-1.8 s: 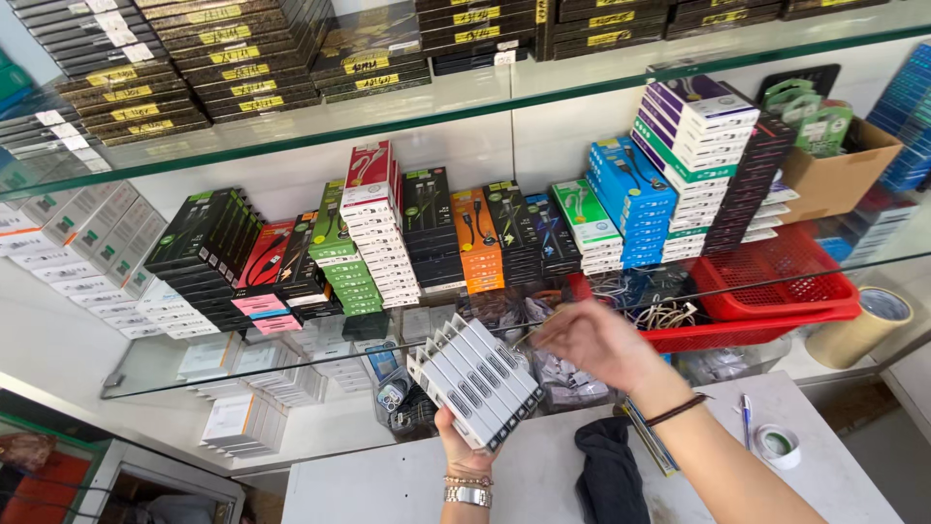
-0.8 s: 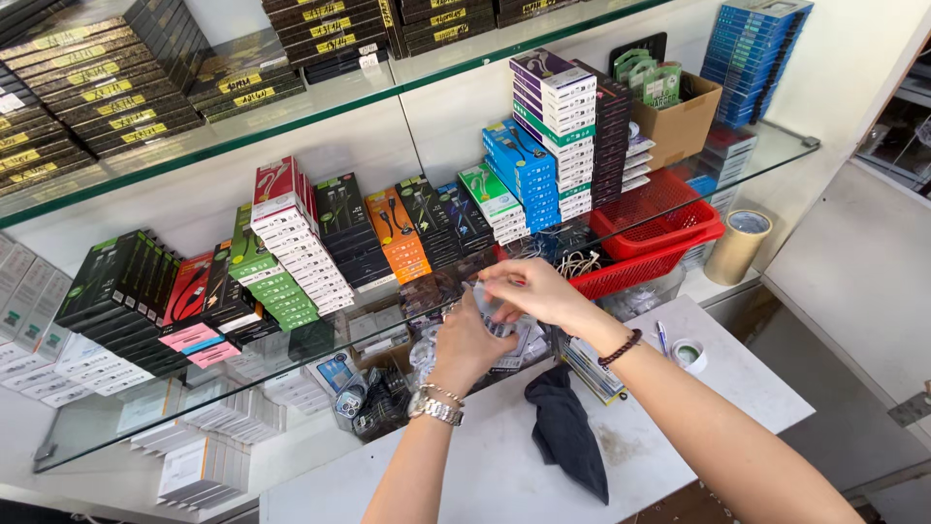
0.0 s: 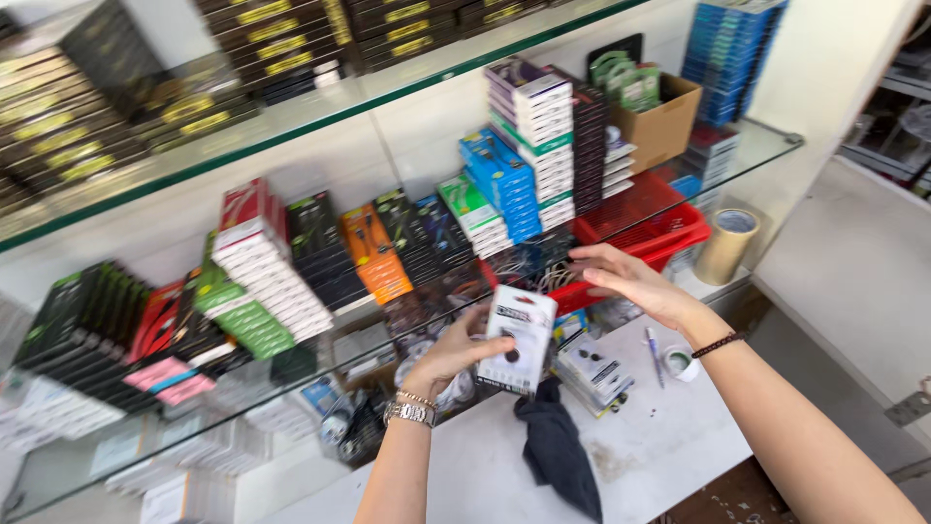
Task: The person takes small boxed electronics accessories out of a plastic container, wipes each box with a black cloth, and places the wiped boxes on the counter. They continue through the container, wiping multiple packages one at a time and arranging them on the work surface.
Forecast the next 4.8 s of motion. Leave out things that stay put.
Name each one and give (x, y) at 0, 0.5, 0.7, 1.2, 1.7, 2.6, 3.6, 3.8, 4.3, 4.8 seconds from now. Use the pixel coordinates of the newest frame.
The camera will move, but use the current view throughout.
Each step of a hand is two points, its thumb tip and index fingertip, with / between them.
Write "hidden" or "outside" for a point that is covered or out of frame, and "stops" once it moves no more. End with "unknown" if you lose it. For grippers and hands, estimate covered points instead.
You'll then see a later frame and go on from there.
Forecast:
bundle of white camera lens boxes: (515, 339) (725, 172) (744, 151) (727, 129) (741, 120) (737, 128) (681, 109) (681, 109) (700, 103) (700, 103)
left hand: (512, 343)/(502, 308) (678, 185)/(631, 185) (712, 174)/(672, 183) (689, 182)/(669, 186) (713, 150)/(690, 150) (714, 192)/(667, 154) (659, 139)/(639, 143) (657, 136)/(637, 138) (677, 196)/(683, 193) (571, 272)/(581, 270)
right hand: (584, 277)/(572, 258) (732, 180)/(726, 178) (753, 161)/(758, 172) (731, 127)/(739, 151) (736, 164)/(741, 161) (752, 147)/(716, 148) (699, 141)/(681, 143) (699, 134)/(674, 139) (701, 194)/(684, 195) (605, 259)/(592, 259)

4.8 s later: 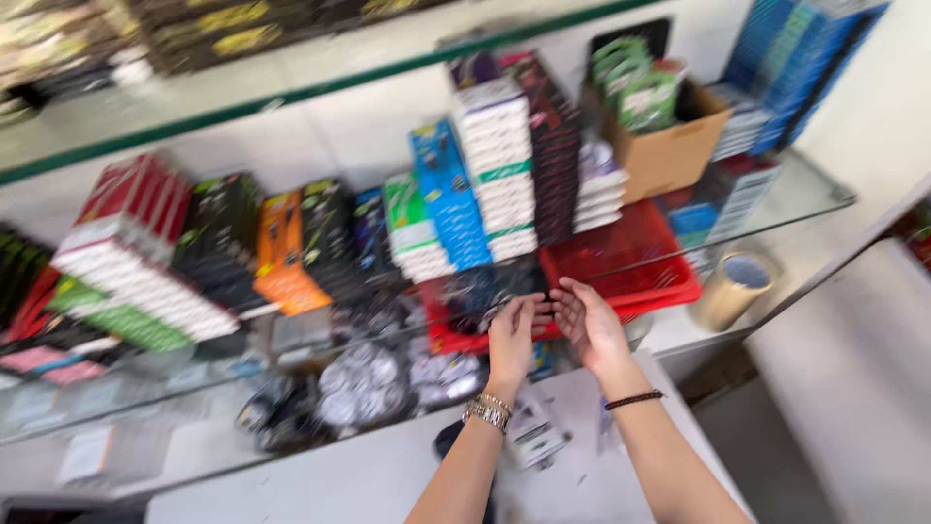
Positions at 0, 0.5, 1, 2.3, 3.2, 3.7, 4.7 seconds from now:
black cloth: (454, 444) (454, 444) (454, 444) (477, 487) (441, 389) (394, 423) (400, 392)
white camera lens box with purple print: (532, 426) (513, 403) (435, 408) (319, 473) (374, 443) (354, 411) (345, 417)
left hand: (530, 302)/(544, 299) (464, 404)/(479, 403) (449, 383)/(463, 379) (347, 463)/(345, 448) (402, 429)/(400, 403) (360, 374)/(343, 355) (341, 412)/(350, 394)
right hand: (577, 288)/(565, 284) (518, 422)/(560, 364) (479, 393)/(480, 379) (456, 474)/(451, 433) (420, 357)/(427, 340) (382, 424)/(391, 377) (394, 360)/(404, 336)

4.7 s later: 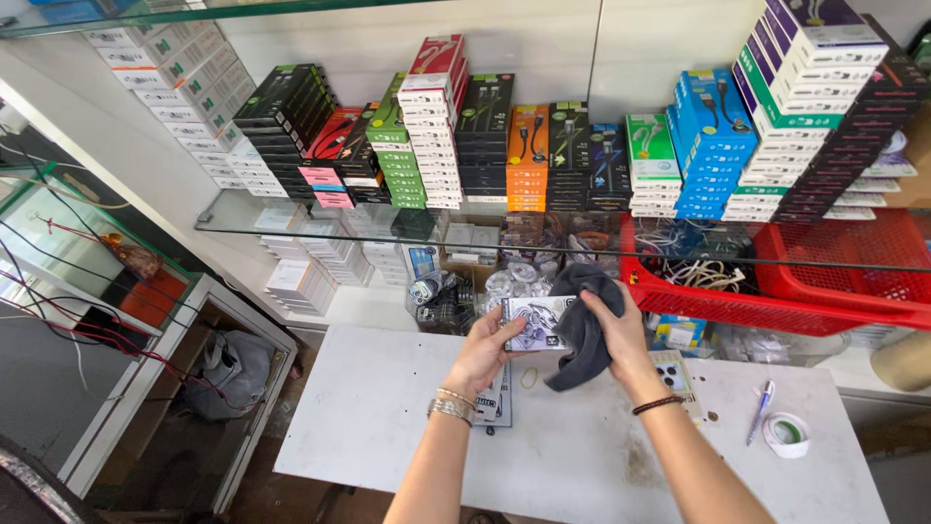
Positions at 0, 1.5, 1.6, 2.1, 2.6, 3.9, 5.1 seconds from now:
black cloth: (583, 323) (555, 366) (528, 353) (547, 334) (572, 314) (550, 381) (557, 353)
white camera lens box with purple print: (537, 323) (431, 377) (431, 377) (431, 377) (431, 377) (431, 377) hidden
white and black camera lens box: (492, 396) (499, 368) (515, 361) (508, 323) (508, 323) (433, 352) (437, 370)
blue-edged camera lens box: hidden (500, 405) (500, 405) (500, 405) (500, 405) (500, 405) (518, 332)
left hand: (519, 321)/(525, 311) (506, 376)/(493, 361) (520, 369)/(516, 354) (504, 332)/(514, 322) (517, 340)/(508, 325) (431, 325)/(429, 324) (495, 325)/(490, 292)
right hand: (586, 293)/(593, 278) (556, 353)/(576, 331) (527, 357)/(545, 314) (543, 317)/(565, 297) (564, 309)/(576, 287) (540, 359)/(549, 342) (571, 327)/(581, 314)

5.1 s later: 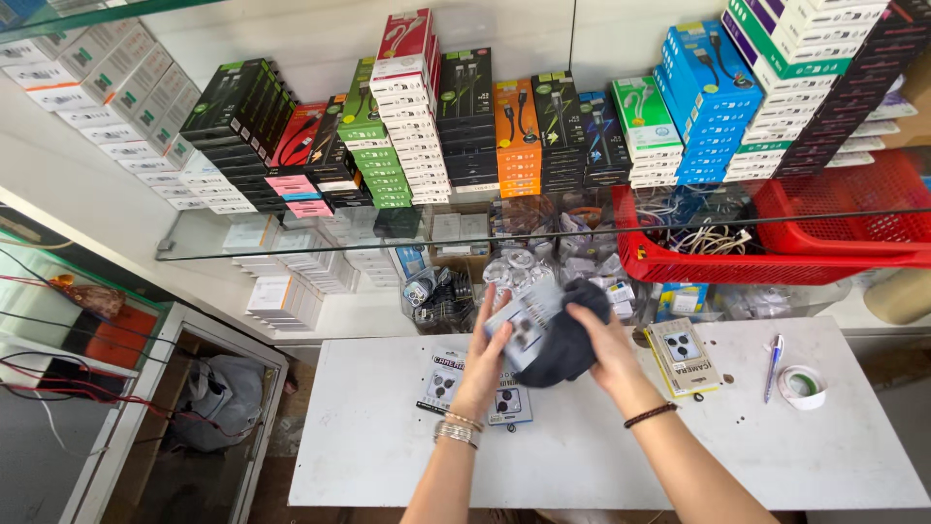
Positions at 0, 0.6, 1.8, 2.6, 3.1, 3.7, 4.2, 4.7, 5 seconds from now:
black cloth: (567, 338) (583, 312) (544, 319) (590, 347) (592, 367) (608, 368) stops
blue-edged camera lens box: (525, 322) (548, 340) (525, 323) (423, 374) (423, 384) (408, 384) stops
blue-edged camera lens box: (509, 399) (509, 399) (509, 399) (509, 399) (509, 399) (509, 389) (503, 391) (482, 393) (478, 394)
left hand: (499, 317)/(487, 282) (530, 332)/(532, 300) (537, 328)/(538, 319) (417, 351)/(395, 334) (424, 364)/(401, 341) (515, 403)/(538, 397) (509, 394)/(532, 395) (508, 392)/(515, 392) (488, 402)/(515, 404)
right hand: (575, 307)/(582, 292) (571, 285)/(585, 263) (534, 303)/(549, 274) (585, 313)/(590, 302) (586, 335)/(593, 325) (604, 336)/(615, 322) (610, 331)/(614, 320) stops

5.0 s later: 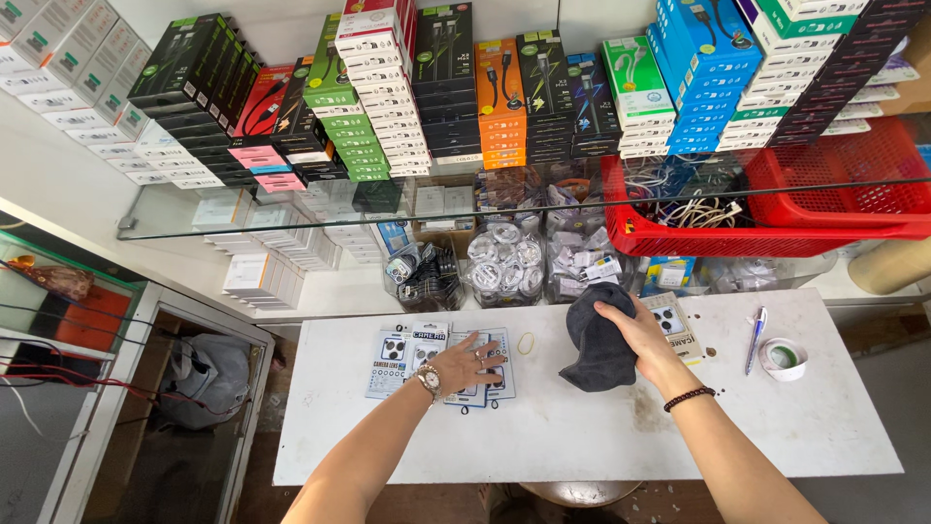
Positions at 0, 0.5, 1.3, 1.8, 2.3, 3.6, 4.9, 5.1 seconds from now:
black cloth: (596, 338) (583, 331) (543, 303) (544, 304) (496, 332) (581, 334) (539, 293) (554, 284)
blue-edged camera lens box: (464, 370) (499, 318) (507, 306) (518, 319) (457, 323) (378, 368) stops
blue-edged camera lens box: (499, 367) (499, 367) (499, 367) (499, 367) (499, 367) (507, 334) (511, 311) (519, 307)
left hand: (475, 377)/(502, 377) (500, 336)/(503, 326) (475, 280)/(477, 279) (498, 276)/(519, 251) (401, 305)/(429, 287) (517, 370)/(493, 334) (514, 308)/(511, 288) (505, 292)/(500, 272)
right hand: (599, 306)/(605, 295) (584, 305)/(590, 289) (533, 301)/(555, 254) (533, 264)/(554, 241) (502, 347)/(503, 311) (585, 311)/(598, 291) (533, 251)/(543, 235) (545, 243)/(534, 247)

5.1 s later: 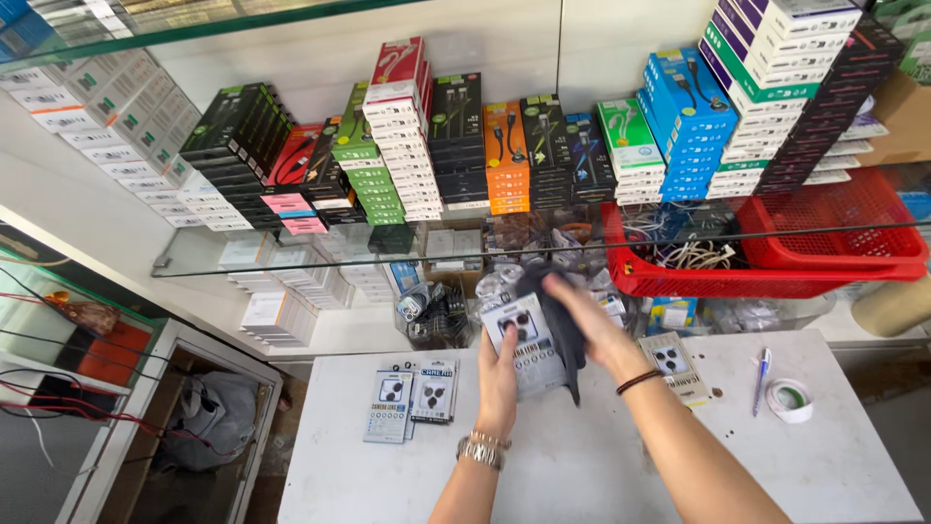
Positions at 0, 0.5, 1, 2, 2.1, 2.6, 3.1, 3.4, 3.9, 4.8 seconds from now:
black cloth: (559, 323) (552, 370) (581, 392) (586, 420) stops
white and black camera lens box: (433, 390) (433, 390) (433, 390) (466, 379) (470, 376) (486, 392) (475, 376) (444, 364) (441, 348) (489, 315)
blue-edged camera lens box: (524, 342) (506, 331) (379, 392) (411, 374) (424, 361) (474, 358) (459, 346) (457, 344) (453, 340) hidden
thin yellowish rubber band: hidden hidden (533, 378) (533, 378) (533, 378) (533, 378) (524, 359) (518, 348) (510, 330) (548, 327)
left hand: (511, 331)/(506, 311) (499, 311)/(481, 305) (391, 374)/(364, 362) (443, 382)/(425, 368) (455, 371)/(447, 357) (493, 412)/(480, 360) (488, 397)/(464, 364) (454, 377)/(449, 368) (448, 355)/(472, 338) (487, 317)/(486, 301)
right hand: (550, 284)/(539, 288) (548, 328)/(530, 329) (570, 357)/(573, 353) (485, 382)/(483, 371) (487, 382)/(488, 366) (502, 400)/(513, 357) (530, 385)/(526, 355) (521, 383)/(527, 380) (513, 342)/(503, 340) (578, 333)/(564, 342)

